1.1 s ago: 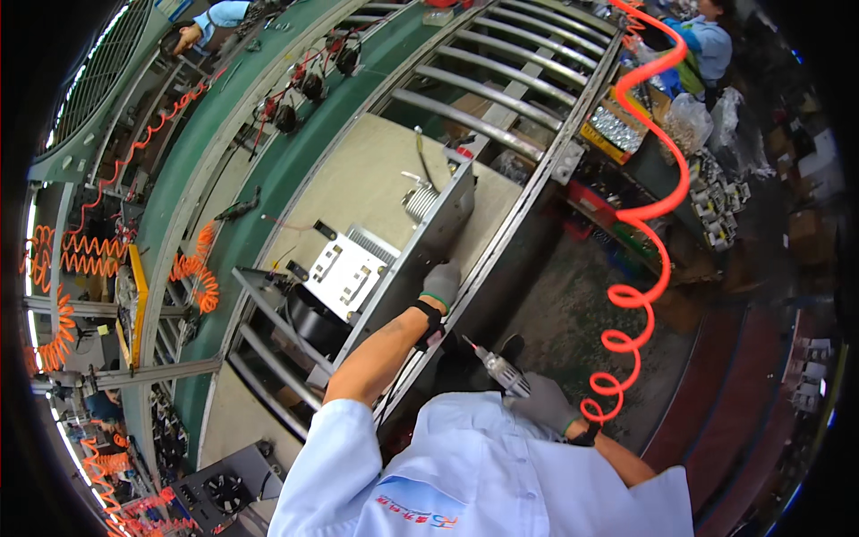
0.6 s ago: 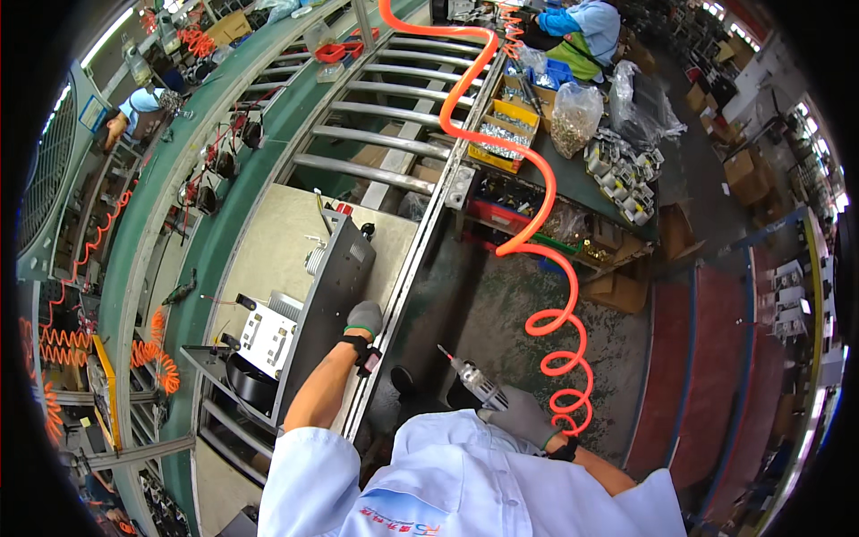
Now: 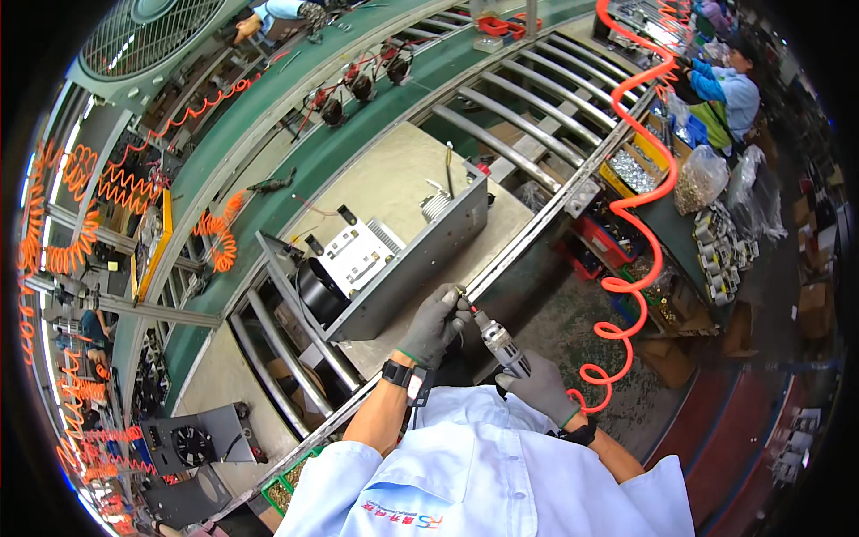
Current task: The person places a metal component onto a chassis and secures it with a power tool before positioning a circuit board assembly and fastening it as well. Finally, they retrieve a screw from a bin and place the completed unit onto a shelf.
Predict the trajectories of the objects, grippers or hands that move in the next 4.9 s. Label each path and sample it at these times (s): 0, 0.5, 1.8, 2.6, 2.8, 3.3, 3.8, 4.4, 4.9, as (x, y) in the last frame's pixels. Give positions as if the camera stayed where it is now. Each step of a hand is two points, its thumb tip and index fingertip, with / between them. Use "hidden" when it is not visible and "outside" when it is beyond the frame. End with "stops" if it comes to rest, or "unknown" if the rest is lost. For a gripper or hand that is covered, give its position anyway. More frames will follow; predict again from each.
pneumatic screwdriver with orange coiled hose: (503, 346) (475, 332) (457, 330) (457, 325) (453, 323) (444, 320) (448, 321) (496, 332) (487, 303)
small brass screw: (463, 294) (433, 281) (433, 298) (436, 291) (427, 288) hidden hidden hidden hidden
left hand: (453, 290)/(464, 292) (416, 284)/(423, 280) (421, 263)/(427, 260) (405, 236)/(405, 237) (393, 259)/(400, 258) (396, 264)/(393, 268) (401, 276)/(398, 268) (281, 239)/(274, 240) (401, 286)/(396, 291)
right hand: (501, 377)/(516, 368) (474, 365)/(486, 358) (449, 356)/(467, 345) (448, 348)/(465, 342) (446, 346)/(464, 338) (441, 343)/(459, 339) (441, 341)/(461, 336) (497, 355)/(511, 345) (505, 323)/(510, 305)

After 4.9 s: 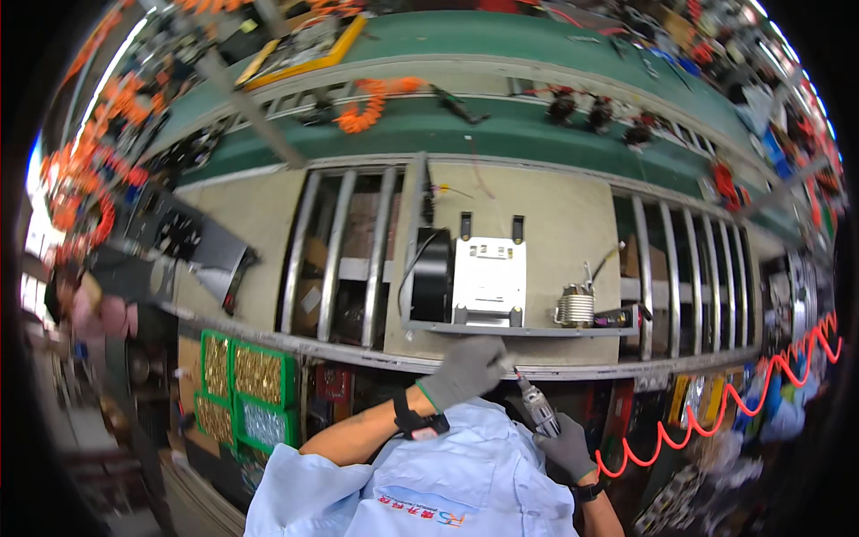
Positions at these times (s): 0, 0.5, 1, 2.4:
pneumatic screwdriver with orange coiled hose: (540, 409) (452, 415) (419, 436) (359, 380)
left hand: (514, 360)/(502, 352) (445, 396)/(457, 400) (388, 412)/(416, 432) (329, 389)/(338, 382)
right hand: (537, 438)/(550, 426) (482, 455)/(476, 429) (388, 451)/(383, 420) (348, 361)/(346, 337)

